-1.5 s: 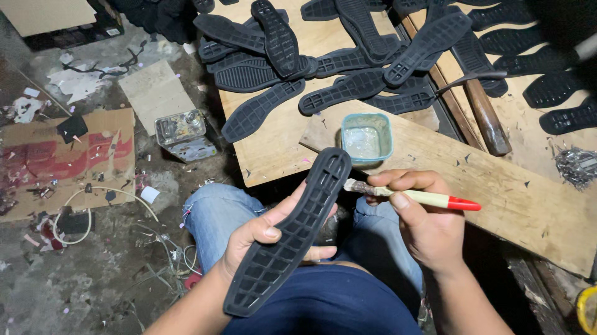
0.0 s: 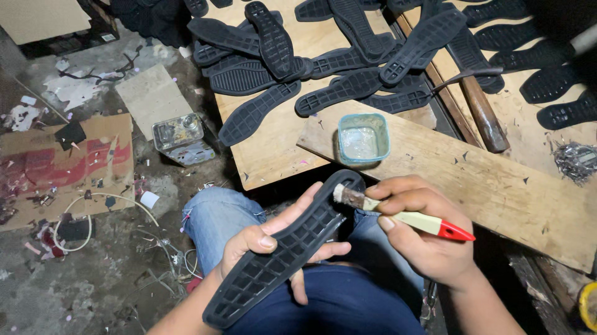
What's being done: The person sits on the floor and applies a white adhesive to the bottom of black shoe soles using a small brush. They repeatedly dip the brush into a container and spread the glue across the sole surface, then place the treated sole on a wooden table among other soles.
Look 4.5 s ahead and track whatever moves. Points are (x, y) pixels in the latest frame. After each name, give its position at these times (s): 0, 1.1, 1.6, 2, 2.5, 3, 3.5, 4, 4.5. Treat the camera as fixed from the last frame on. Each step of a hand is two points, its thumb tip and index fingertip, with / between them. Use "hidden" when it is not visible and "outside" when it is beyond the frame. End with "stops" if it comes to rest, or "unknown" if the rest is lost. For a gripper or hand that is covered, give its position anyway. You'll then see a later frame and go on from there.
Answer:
black rubber shoe sole: (287, 251) (286, 243) (311, 194) (321, 182) (289, 193) (297, 218) (294, 225) (290, 212) (294, 208)
small brush with red-tipped cream handle: (405, 216) (384, 197) (363, 128) (364, 134) (404, 137) (398, 184) (399, 189) (378, 225) (396, 234)
left hand: (265, 243)/(322, 188) (266, 242)/(309, 184) (304, 182)/(316, 143) (316, 170)/(311, 135) (273, 176)/(305, 141) (261, 225)/(327, 163) (264, 231)/(330, 172) (259, 212)/(315, 150) (259, 195)/(315, 153)
right hand: (386, 220)/(387, 208) (371, 203)/(376, 189) (354, 136)/(358, 124) (355, 143)/(360, 132) (400, 141)/(401, 132) (390, 192)/(385, 177) (384, 197)/(380, 185) (369, 231)/(365, 214) (377, 239)/(369, 225)

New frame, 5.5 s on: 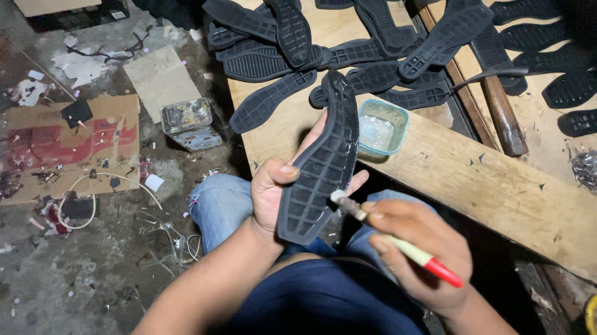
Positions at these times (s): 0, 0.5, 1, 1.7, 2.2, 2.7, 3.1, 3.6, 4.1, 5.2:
black rubber shoe sole: (325, 162) (329, 150) (350, 166) (345, 161) (336, 151) (320, 167) (313, 168) (294, 161) (322, 166) (331, 161)
small brush with red-tipped cream handle: (396, 240) (370, 251) (372, 242) (385, 256) (389, 261) (396, 123) (389, 127) (428, 125) (427, 165) (379, 218)
left hand: (287, 172)/(336, 108) (297, 155)/(336, 97) (315, 156)/(365, 121) (314, 151)/(358, 108) (301, 145)/(347, 99) (301, 163)/(324, 123) (295, 168)/(318, 123) (242, 150)/(291, 112) (273, 148)/(312, 115) (278, 146)/(318, 111)
right hand: (376, 243)/(378, 222) (349, 249)/(351, 234) (361, 250)/(357, 229) (366, 264)/(359, 245) (371, 265)/(370, 250) (385, 128)/(390, 117) (380, 135)/(386, 122) (424, 129)/(421, 122) (435, 168)/(422, 156) (359, 228)/(359, 211)

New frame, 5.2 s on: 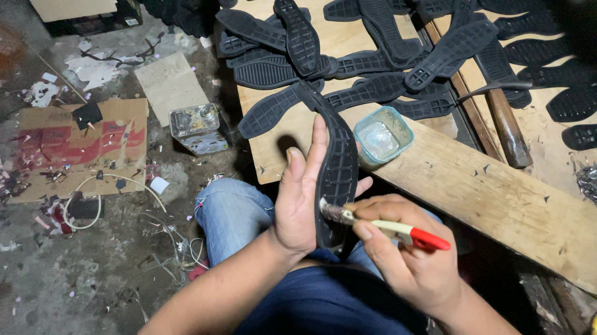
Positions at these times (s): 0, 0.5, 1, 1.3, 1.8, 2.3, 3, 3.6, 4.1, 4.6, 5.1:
black rubber shoe sole: (338, 167) (347, 166) (335, 161) (327, 158) (323, 157) (288, 160) (250, 199) (293, 204) (321, 205) (319, 198) (317, 200)
small brush with red-tipped cream handle: (384, 225) (385, 221) (372, 259) (381, 257) (389, 264) (458, 158) (387, 131) (435, 164) (404, 185) (374, 236) (395, 218)
left hand: (287, 151)/(326, 118) (286, 141)/(347, 122) (272, 131)/(335, 109) (264, 128)/(325, 104) (264, 127)/(321, 101) (207, 146)/(287, 106) (233, 164)/(286, 142) (290, 177)/(308, 140) (321, 183)/(329, 140) (317, 172)/(322, 134) (315, 177)/(317, 136)
right hand: (365, 234)/(365, 218) (365, 233)/(365, 214) (358, 276)/(355, 254) (361, 271)/(361, 249) (361, 266)/(358, 252) (442, 163)/(446, 152) (377, 144)/(382, 136) (428, 158)/(423, 158) (395, 182)/(396, 175) (353, 236)/(362, 222) (378, 220)/(385, 210)

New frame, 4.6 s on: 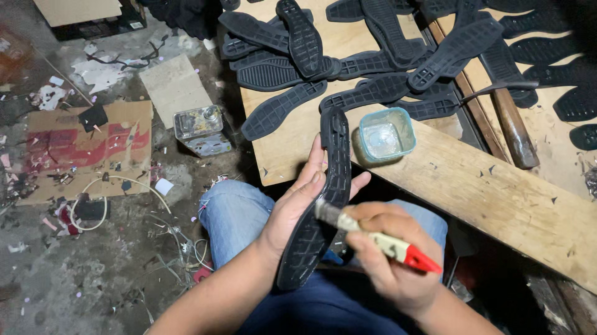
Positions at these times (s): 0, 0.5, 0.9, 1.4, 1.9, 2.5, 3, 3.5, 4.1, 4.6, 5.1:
black rubber shoe sole: (322, 200) (320, 202) (318, 205) (316, 220) (308, 230) (304, 226) (310, 212) (310, 174) (315, 188) (299, 206) (295, 196)
small brush with red-tipped cream handle: (378, 238) (399, 221) (423, 199) (408, 198) (402, 200) (427, 184) (368, 220) (353, 249) (348, 244) (386, 133) (404, 131)
left hand: (320, 175)/(325, 136) (318, 179)/(319, 138) (316, 179)/(332, 142) (320, 195)/(342, 160) (310, 202)/(341, 170) (299, 202)/(335, 175) (277, 163)/(339, 157) (262, 128)/(320, 109) (277, 142)/(341, 129) (269, 160)/(314, 150) (250, 159)/(315, 150)
right hand: (356, 238)/(366, 225) (381, 222)/(388, 212) (413, 203)/(425, 190) (391, 201)/(400, 188) (384, 200)/(395, 189) (408, 185)/(417, 175) (348, 221)/(353, 207) (326, 265)/(326, 246) (338, 246)/(337, 230) (383, 141)/(382, 128) (394, 134)/(401, 121)

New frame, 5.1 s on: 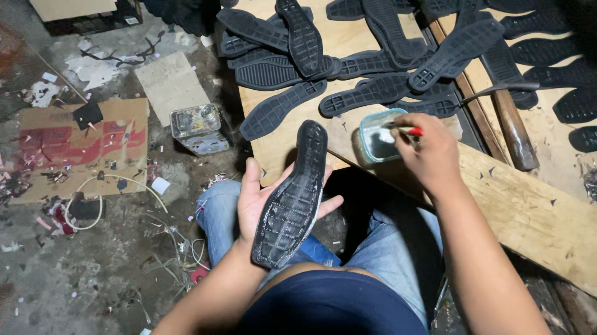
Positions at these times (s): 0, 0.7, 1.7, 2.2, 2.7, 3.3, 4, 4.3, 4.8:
black rubber shoe sole: (294, 197) (321, 199) (325, 197) (312, 229) (306, 235) (281, 224) (262, 234) (268, 238) (285, 247)
small brush with red-tipped cream handle: (404, 132) (370, 226) (346, 273) (450, 175) (442, 187) (430, 133) (392, 133) (432, 156) (422, 206)
left hand: (248, 160)/(314, 151) (270, 161)/(348, 155) (264, 163)/(352, 155) (240, 201)/(343, 197) (232, 213)/(332, 208) (179, 214)/(296, 186) (248, 197)/(285, 170) (262, 206)/(297, 175) (278, 222)/(312, 185)
right hand: (394, 135)/(401, 122) (353, 225)/(360, 208) (324, 261)/(333, 252) (426, 174)/(439, 161) (422, 190)/(434, 174) (415, 140)/(424, 127) (385, 142)/(387, 130) (415, 162)/(421, 152) (400, 207)/(416, 194)

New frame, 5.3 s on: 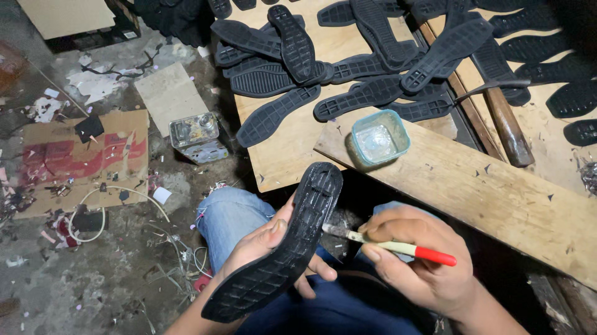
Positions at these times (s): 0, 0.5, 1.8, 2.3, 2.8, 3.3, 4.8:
black rubber shoe sole: (284, 248) (292, 252) (287, 221) (288, 210) (291, 188) (285, 207) (299, 183)
small brush with red-tipped cream handle: (390, 245) (416, 191) (398, 185) (362, 230) (376, 257) (387, 137) (373, 265)
left hand: (277, 221)/(311, 187) (293, 227)/(320, 192) (246, 186)/(318, 180) (257, 169)/(312, 159) (240, 152)/(307, 138) (249, 170)/(304, 159) (237, 154)/(305, 132)
right hand: (370, 248)/(376, 230) (396, 193)/(408, 179) (386, 192)/(391, 179) (348, 238)/(351, 223) (362, 263)/(363, 249) (383, 142)/(386, 132) (358, 271)/(359, 259)

